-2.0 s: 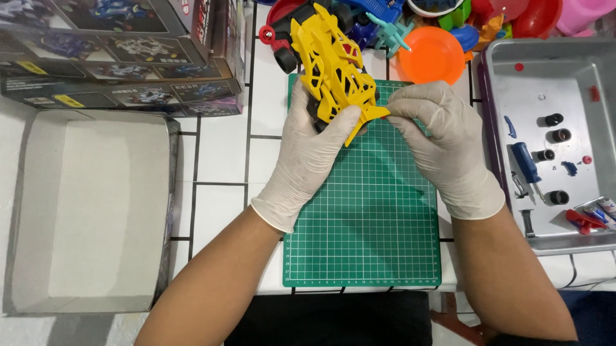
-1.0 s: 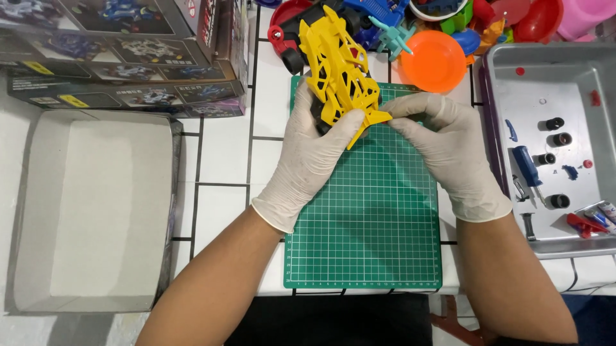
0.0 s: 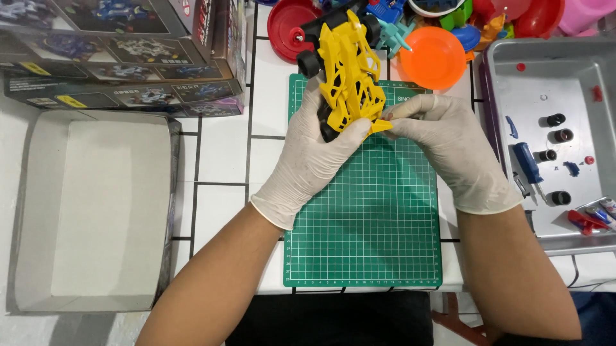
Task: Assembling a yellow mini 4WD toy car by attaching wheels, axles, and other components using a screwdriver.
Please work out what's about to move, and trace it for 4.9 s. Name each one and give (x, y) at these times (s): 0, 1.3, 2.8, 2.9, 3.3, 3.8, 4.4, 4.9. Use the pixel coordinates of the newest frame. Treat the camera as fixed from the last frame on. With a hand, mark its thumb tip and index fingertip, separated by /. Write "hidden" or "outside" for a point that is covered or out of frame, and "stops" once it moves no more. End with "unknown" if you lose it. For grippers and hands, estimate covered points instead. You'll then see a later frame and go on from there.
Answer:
yellow mini 4WD car: (349, 75) (336, 70) (313, 63) (314, 62) (313, 63) (315, 62) (338, 73) (339, 73)
small red guide roller: (379, 116) (382, 122) (370, 103) (371, 103) (371, 103) (371, 106) (385, 122) (386, 124)
left hand: (368, 119)/(350, 72) (357, 106)/(341, 72) (330, 87)/(312, 52) (332, 88)/(313, 54) (332, 88)/(313, 54) (337, 90)/(318, 55) (361, 112)/(343, 75) (361, 113)/(341, 71)
right hand: (382, 124)/(386, 122) (388, 118)/(388, 116) (374, 187)/(372, 191) (376, 187)/(372, 191) (374, 192)/(369, 191) (381, 167)/(382, 164) (395, 119)/(397, 115) (391, 121)/(395, 116)

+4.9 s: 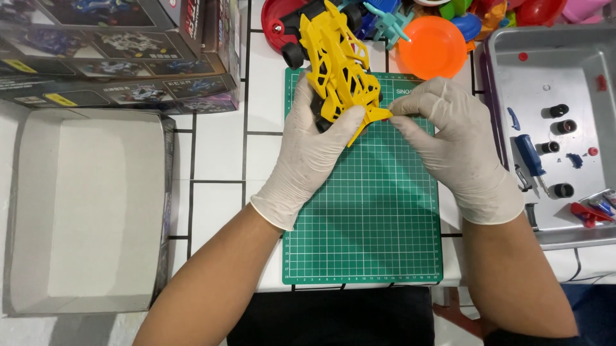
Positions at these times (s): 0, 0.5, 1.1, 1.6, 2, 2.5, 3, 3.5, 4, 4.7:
left hand: (361, 108)/(340, 65) (362, 108)/(343, 66) (356, 106)/(336, 62) (355, 104)/(335, 66) (357, 104)/(337, 66) (357, 105)/(337, 66) (361, 109)/(341, 63) (364, 113)/(346, 69) (364, 117)/(347, 70) (367, 118)/(354, 72)

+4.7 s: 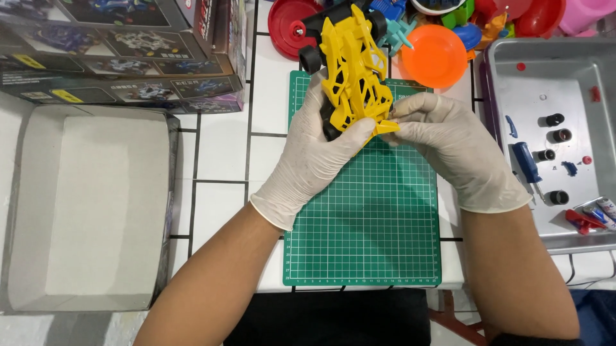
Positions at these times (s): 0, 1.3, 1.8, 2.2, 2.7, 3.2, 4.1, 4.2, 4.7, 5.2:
yellow mini 4WD car: (353, 73) (350, 71) (347, 72) (340, 71) (326, 68) (323, 67) (315, 64) (315, 63) (324, 66) (332, 67)
small red guide roller: hidden hidden hidden hidden (383, 116) (364, 166) (354, 171) (353, 170) (397, 112) (385, 116)
left hand: (371, 119)/(359, 74) (368, 116)/(354, 68) (364, 116)/(350, 74) (359, 108)/(342, 67) (346, 95)/(331, 61) (342, 94)/(325, 60) (340, 87)/(305, 48) (340, 87)/(306, 47) (358, 94)/(326, 54) (361, 98)/(333, 55)
right hand: (394, 127)/(392, 116) (391, 125)/(389, 119) (387, 126)/(388, 120) (387, 123)/(388, 119) (384, 120)/(384, 109) (384, 118)/(383, 97) (358, 176)/(353, 169) (356, 174)/(353, 168) (396, 111)/(396, 97) (382, 119)/(384, 98)

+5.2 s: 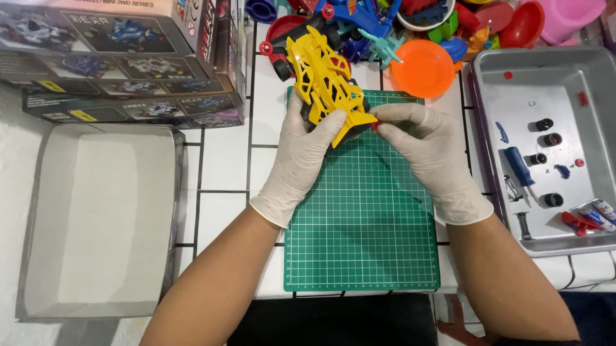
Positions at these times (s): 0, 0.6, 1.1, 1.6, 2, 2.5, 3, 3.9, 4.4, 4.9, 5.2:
yellow mini 4WD car: (323, 82) (316, 81) (307, 79) (304, 77) (319, 87) (321, 90) (322, 91) (324, 87) (325, 87) (326, 85) (331, 88)
small red guide roller: (375, 125) (372, 121) (365, 113) (365, 111) (379, 123) (378, 127) (376, 128) (374, 128) hidden hidden hidden
left hand: (350, 109)/(324, 71) (343, 105)/(315, 71) (331, 98)/(302, 67) (328, 99)/(300, 67) (350, 111)/(324, 74) (351, 114)/(327, 79) (352, 114)/(328, 80) (353, 118)/(325, 76) (353, 117)/(322, 72) (355, 118)/(323, 75) (360, 125)/(328, 79)
right hand: (373, 128)/(374, 108) (368, 129)/(370, 112) (361, 172)/(350, 163) (359, 155)/(357, 149) (382, 122)/(384, 116) (381, 126)/(381, 119) (381, 126)/(380, 119) (380, 127)/(379, 122) stops

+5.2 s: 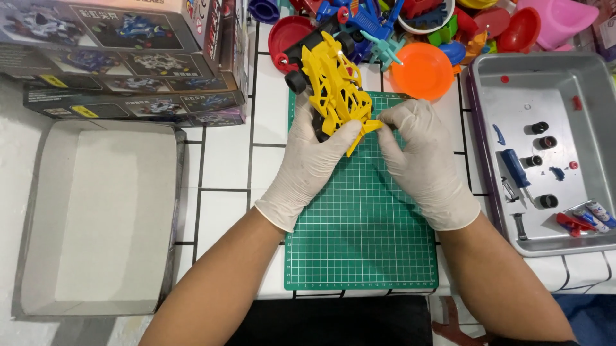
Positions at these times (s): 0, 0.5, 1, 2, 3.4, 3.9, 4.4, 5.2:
yellow mini 4WD car: (335, 88) (328, 87) (324, 86) (351, 105) (358, 119) stops
small red guide roller: hidden hidden (378, 125) (392, 152) (405, 162) (405, 165) (403, 165) (400, 163)
blue-handled screwdriver: (516, 171) (516, 171) (516, 171) (516, 171) (482, 130) (467, 139) (456, 137) (444, 134)
tiny metal screw: hidden hidden (378, 123) (392, 150) (405, 160) stops
left hand: (364, 126)/(332, 79) (358, 120)/(326, 78) (349, 107)/(326, 75) (362, 127)/(355, 94) (372, 134)/(364, 111) stops
right hand: (381, 124)/(379, 124) (376, 125)/(373, 126) (381, 125)/(385, 110) (452, 89)/(457, 91) (498, 131)/(510, 95) (486, 138)/(495, 103) (467, 136)/(478, 99) (434, 136)/(463, 97)

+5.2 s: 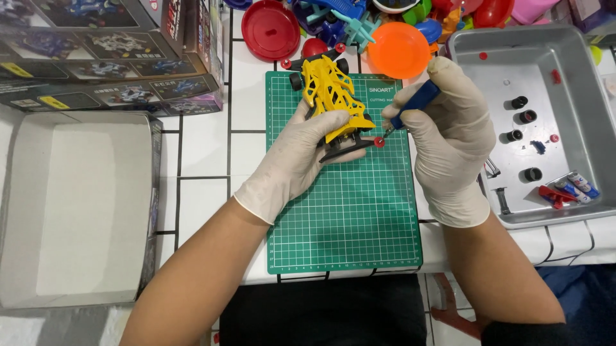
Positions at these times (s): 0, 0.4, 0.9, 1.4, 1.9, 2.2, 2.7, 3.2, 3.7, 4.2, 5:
yellow mini 4WD car: (332, 100) (334, 100) (335, 96) (336, 95) (333, 94) (333, 95) (336, 93) (326, 76) (314, 87) (322, 90) (322, 87)
small red guide roller: (379, 142) (381, 144) (382, 139) (384, 138) (380, 134) (381, 135) (383, 128) (383, 95) (373, 89) (379, 90) (381, 86)
small red guide roller: (554, 138) (554, 138) (554, 138) (554, 138) (554, 138) (555, 139) (485, 142) (383, 145) (361, 146) (356, 145) (356, 143)
blue-handled screwdriver: (415, 106) (418, 102) (470, 85) (485, 140) stops
tiny metal screw: (380, 141) (382, 143) (382, 139) (384, 137) (380, 133) (381, 134) (384, 127) (383, 93) (373, 88) (379, 89) (381, 85)
left hand: (346, 113)/(339, 91) (348, 115)/(342, 91) (353, 116)/(342, 86) (355, 122)/(344, 95) (339, 106)/(336, 87) (339, 109)/(337, 91) (341, 105)/(338, 84) (346, 101)/(336, 73) (342, 114)/(311, 79) (348, 119)/(318, 81) (347, 116)/(321, 80)
right hand: (406, 109)/(432, 66) (394, 107)/(437, 63) (460, 74)/(572, 34) (493, 128)/(477, 118) (559, 163)/(545, 158) (561, 138)/(555, 134) (579, 139)/(571, 134) (384, 154)/(371, 134) (356, 154)/(356, 133) stops

